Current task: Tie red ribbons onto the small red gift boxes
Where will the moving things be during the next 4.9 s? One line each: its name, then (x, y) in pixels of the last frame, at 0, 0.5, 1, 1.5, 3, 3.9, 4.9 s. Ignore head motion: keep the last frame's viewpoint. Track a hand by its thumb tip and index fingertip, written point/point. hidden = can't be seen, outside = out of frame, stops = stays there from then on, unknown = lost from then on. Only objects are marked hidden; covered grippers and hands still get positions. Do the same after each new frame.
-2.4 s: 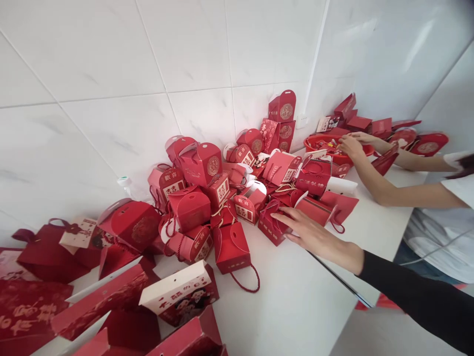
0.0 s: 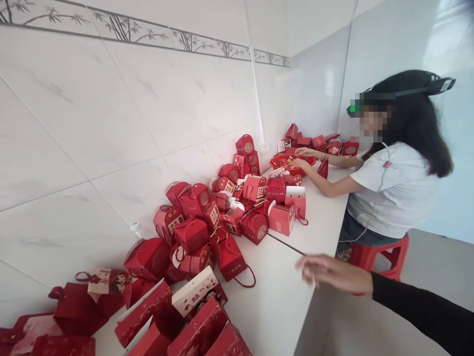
gold handle strap with brass stud: hidden hidden outside (269, 308) (278, 330) (283, 338) (278, 340)
right hand: (304, 267)/(299, 271) (287, 226)/(287, 221) outside (266, 306)/(266, 314) (271, 319)/(284, 337) (274, 325)/(294, 343) (271, 334)/(292, 354)

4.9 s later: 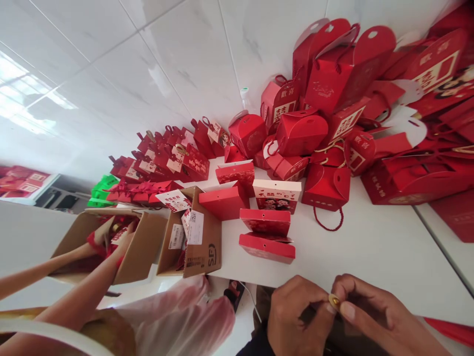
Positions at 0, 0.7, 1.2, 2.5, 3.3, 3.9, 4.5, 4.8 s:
small flat red gift box: (267, 247) (267, 247) (279, 251) (285, 254) (329, 278) (329, 255) (324, 281) (324, 279)
gold handle strap with brass stud: (335, 302) (336, 292) (329, 288) (319, 267) (348, 277) (363, 279) (352, 273) (353, 274)
left hand: (333, 302)/(336, 308) (248, 245)/(233, 224) (266, 254)/(265, 246) (284, 256)/(288, 252) (322, 265)/(316, 242) (313, 256)/(320, 251) (316, 263)/(326, 262) (318, 267)/(328, 264)
right hand: (334, 297)/(338, 315) (336, 286)/(337, 297) (330, 287)/(331, 291) (319, 268)/(316, 269) (347, 277)/(352, 285) (359, 282)/(352, 283) (346, 273)/(339, 272) (348, 272)/(340, 272)

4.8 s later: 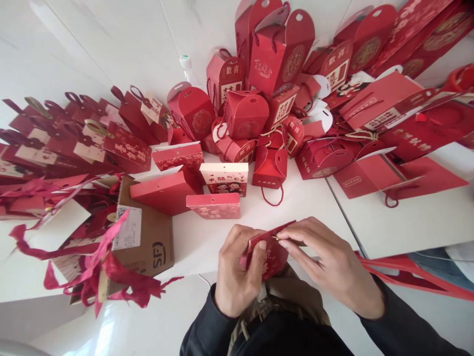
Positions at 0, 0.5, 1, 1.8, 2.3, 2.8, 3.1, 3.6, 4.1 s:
small flat red gift box: (269, 252) (270, 252) (269, 250) (264, 253) (268, 251) (260, 231) (256, 229) stops
gold handle strap with brass stud: (289, 240) (291, 240) (294, 242) (290, 245) (293, 244) (288, 233) (307, 237) (302, 270) (301, 272)
left hand: (263, 242)/(270, 238) (266, 247)/(274, 238) (270, 248)/(274, 241) (270, 247)/(272, 244) (276, 243)/(277, 238) (263, 242)/(265, 236) (254, 238)/(255, 233) stops
right hand: (285, 240)/(279, 242) (287, 239)/(283, 240) (286, 240)/(286, 245) (284, 244)/(281, 244) (286, 240)/(281, 242) (287, 234)/(289, 232) (307, 240)/(310, 234) (269, 242)/(262, 236) (265, 242)/(260, 238)

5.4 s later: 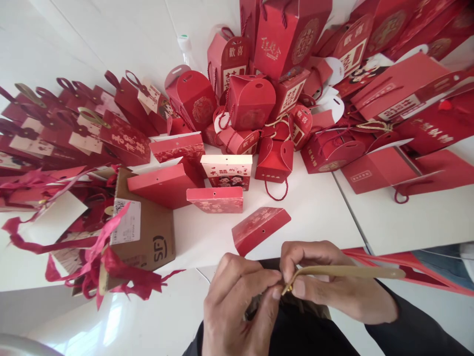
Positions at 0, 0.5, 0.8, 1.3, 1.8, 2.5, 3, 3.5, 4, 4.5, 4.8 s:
gold handle strap with brass stud: (341, 271) (338, 277) (339, 284) (330, 279) (347, 264) (327, 264) (327, 263) (335, 272) (343, 248) (336, 273) (330, 272)
left hand: (271, 282)/(281, 279) (293, 304)/(290, 307) (279, 296)/(283, 306) (294, 304)/(289, 308) (246, 247)/(245, 231) (241, 244)/(250, 237) (242, 244)/(257, 240) (247, 237)/(249, 226) (268, 248)/(267, 223) (260, 234)/(265, 233) (262, 234)/(268, 227)
right hand: (290, 286)/(290, 289) (304, 322)/(300, 319) (298, 324)/(295, 308) (309, 334)/(302, 316) (292, 269)/(290, 271) (274, 248)/(270, 249) (276, 248)/(271, 248) (282, 250)/(278, 249) (291, 256)/(288, 257) (288, 244)/(281, 242) (283, 241)/(276, 238)

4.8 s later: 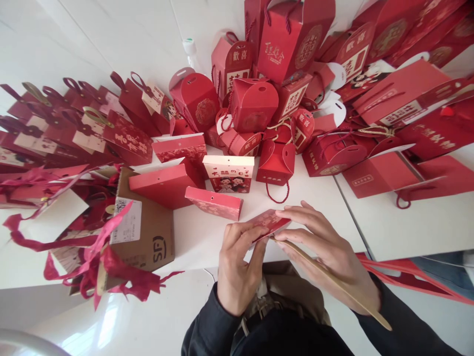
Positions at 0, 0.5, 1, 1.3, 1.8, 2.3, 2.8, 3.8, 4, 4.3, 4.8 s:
small flat red gift box: (267, 225) (268, 231) (291, 242) (293, 228) (281, 233) (280, 232) (280, 231) (277, 246) (277, 241) (281, 238) (274, 238)
gold handle strap with brass stud: (332, 277) (378, 275) (369, 252) (388, 273) (357, 276) (350, 276) (354, 272) (316, 235) (311, 218) (301, 218) (295, 221)
left hand: (263, 236)/(269, 230) (273, 245)/(278, 240) (290, 242)/(280, 213) (285, 237)/(291, 233) (282, 238)/(289, 232) (284, 241)/(292, 232) (282, 242)/(294, 232) (287, 248)/(292, 239) (283, 250)/(290, 242) (276, 248)/(283, 244) (276, 249)/(282, 245)
right hand: (284, 244)/(277, 240) (300, 239)/(299, 238) (302, 241)/(298, 242) (309, 246)/(307, 244) (300, 244)/(293, 242) (299, 243)/(296, 239) (298, 241)/(295, 239) (304, 242)/(294, 234) (318, 216)/(327, 179) (314, 215)/(302, 202) (301, 215)/(282, 205)

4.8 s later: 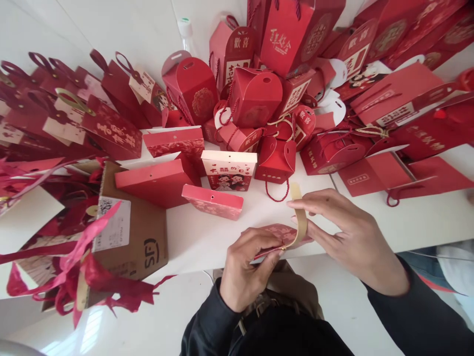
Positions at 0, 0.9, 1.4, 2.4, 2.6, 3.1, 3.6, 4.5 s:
small flat red gift box: (280, 239) (270, 244) (268, 246) (266, 247) (265, 246) (266, 248) (266, 248) (269, 244)
gold handle strap with brass stud: (301, 222) (300, 236) (298, 236) (300, 235) (301, 236) (303, 239) (306, 248) (299, 263)
left hand: (281, 250)/(287, 246) (281, 249)/(277, 246) (282, 251)/(278, 247) stops
right hand: (307, 215)/(288, 204) (282, 233)/(269, 229) (281, 234)/(269, 232) (283, 234)/(270, 236) (285, 237)/(272, 238) (282, 240)/(282, 243) (285, 249)/(282, 253) (290, 263)/(277, 246)

